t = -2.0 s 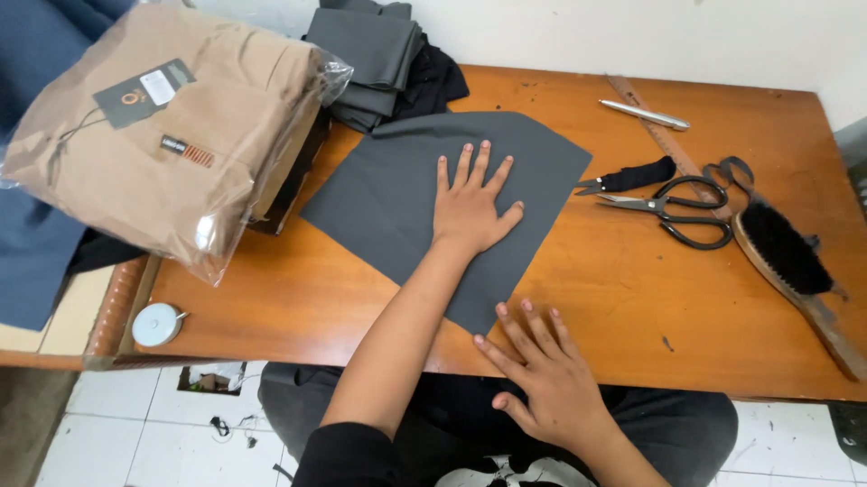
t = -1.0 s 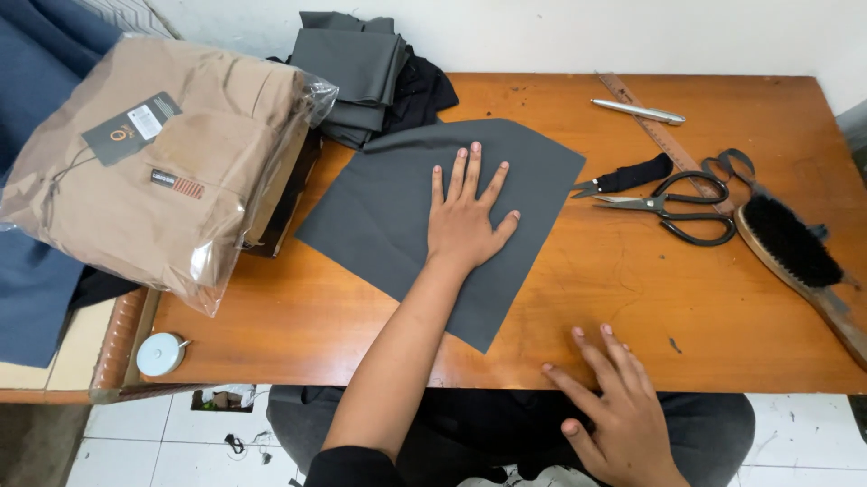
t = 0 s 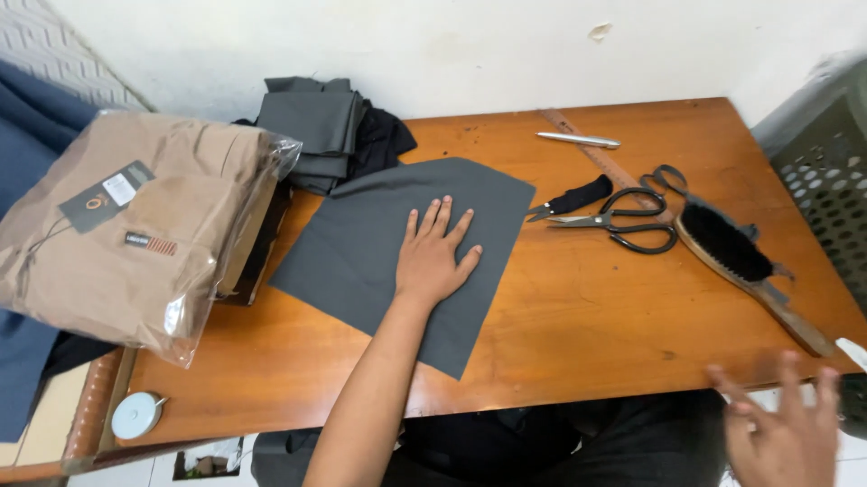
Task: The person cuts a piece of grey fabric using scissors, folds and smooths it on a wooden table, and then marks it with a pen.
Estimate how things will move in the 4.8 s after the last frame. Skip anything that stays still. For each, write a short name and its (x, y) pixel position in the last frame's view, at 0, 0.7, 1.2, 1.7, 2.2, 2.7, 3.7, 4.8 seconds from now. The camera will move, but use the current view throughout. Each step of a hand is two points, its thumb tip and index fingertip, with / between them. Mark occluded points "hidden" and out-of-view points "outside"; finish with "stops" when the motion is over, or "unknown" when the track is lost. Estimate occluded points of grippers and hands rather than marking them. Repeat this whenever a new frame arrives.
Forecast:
small grey fabric square: (404, 257) (383, 316) (371, 313) (368, 310) (380, 310) (444, 323) (370, 322) (359, 332)
left hand: (478, 248)/(470, 211) (464, 341)/(461, 292) (454, 342)/(449, 295) (453, 341)/(448, 294) (461, 353)/(463, 303) (475, 431)/(465, 339) (367, 431)/(367, 380) (450, 390)/(425, 321)
right hand: (737, 403)/(722, 373) (510, 374)/(493, 325) (506, 362)/(510, 302) (527, 344)/(537, 289) (520, 382)/(517, 306) (537, 404)/(521, 380) (576, 326)/(581, 272) (670, 330)/(692, 287)

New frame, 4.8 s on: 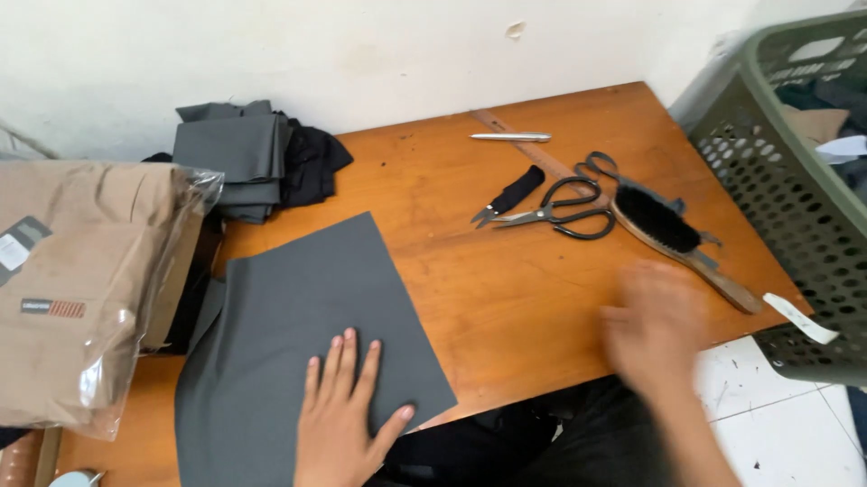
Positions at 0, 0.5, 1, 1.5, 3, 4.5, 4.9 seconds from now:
small grey fabric square: (305, 365) (317, 357) (368, 337) (367, 343) (395, 308) (414, 384) (416, 378)
left hand: (408, 409)/(374, 342) (445, 403)/(415, 332) (418, 412)/(423, 377) outside/(276, 468) (287, 322)/(260, 307) (308, 470)/(341, 438) (308, 449)/(317, 437)
right hand: (614, 312)/(628, 268) (655, 350)/(648, 308) (732, 382)/(785, 348) (513, 408)/(471, 373) (481, 247)/(486, 223) (530, 423)/(497, 384) (541, 365)/(529, 357)

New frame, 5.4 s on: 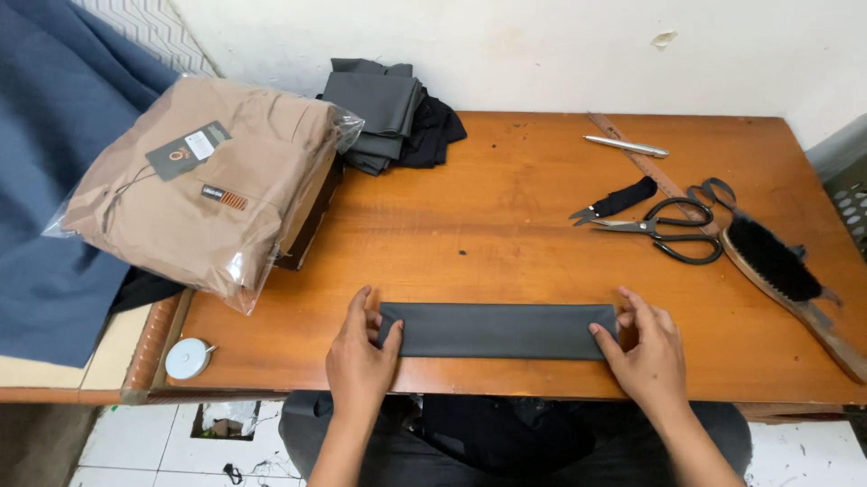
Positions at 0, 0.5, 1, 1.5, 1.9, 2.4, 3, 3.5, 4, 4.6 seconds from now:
small grey fabric square: (499, 330) (532, 328) (516, 302) (508, 329) (515, 335) (519, 335) (525, 334) (552, 393) (563, 342) (553, 436)
left hand: (397, 327)/(369, 290) (386, 304)/(375, 271) (362, 323)/(379, 317) (448, 419)/(454, 345) (426, 379)/(434, 371) (417, 332)/(402, 294) (532, 394)/(520, 329) (530, 408)/(545, 375) (552, 398)/(556, 393) (508, 389)/(549, 378)
right hand: (595, 329)/(619, 290) (679, 283)/(685, 260) (651, 352)/(642, 355) (585, 437)/(581, 361) (630, 368)/(611, 363) (607, 318)/(621, 298) (548, 409)/(550, 332) (647, 477)/(631, 430) (564, 409)/(543, 380) (564, 389)/(567, 419)

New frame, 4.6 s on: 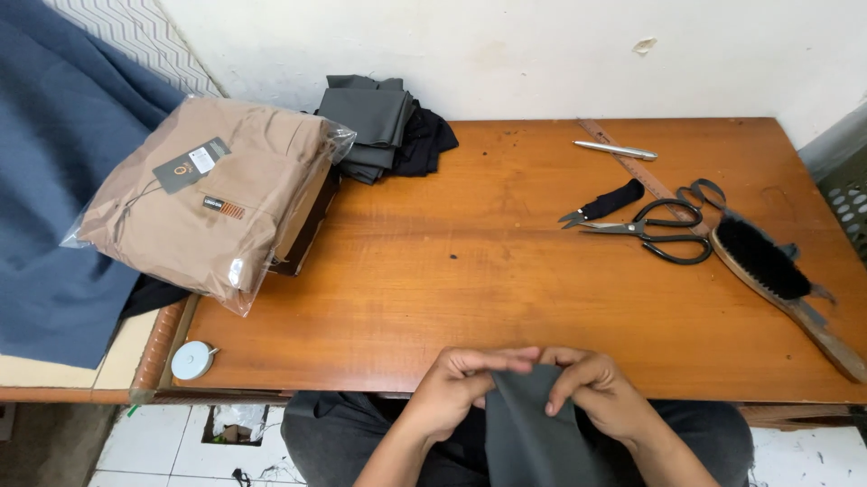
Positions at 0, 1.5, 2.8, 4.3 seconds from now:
small grey fabric square: (532, 426) (486, 321) (348, 103) hidden
left hand: (493, 383)/(531, 372) (420, 319)/(411, 296) (398, 327)/(403, 301) outside/(860, 387)
right hand: (546, 382)/(548, 410) (533, 324)/(534, 301) (391, 190)/(376, 162) outside

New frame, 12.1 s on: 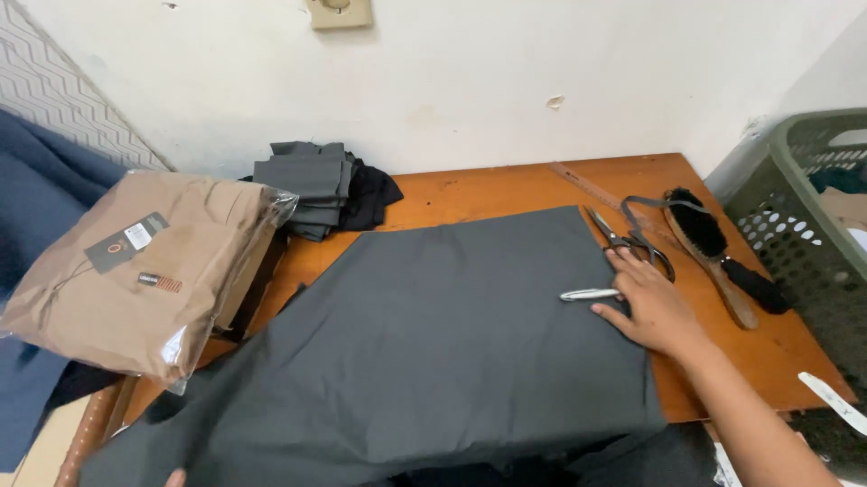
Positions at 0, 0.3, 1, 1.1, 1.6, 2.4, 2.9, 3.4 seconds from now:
large grey fabric piece: (433, 345) (438, 347) (473, 343) (474, 344) (481, 341) (490, 338) (491, 337) (494, 307)
silver pen: (592, 294) (644, 332) (605, 347) (610, 343) (612, 341) (643, 318) (631, 309) (618, 274)
right hand: (596, 310)/(624, 308) (645, 341)/(672, 353) (602, 345)/(617, 354) (606, 340)/(633, 354) (608, 338)/(635, 353) (637, 317)/(662, 327) (642, 309)/(652, 307) (634, 274)/(650, 278)

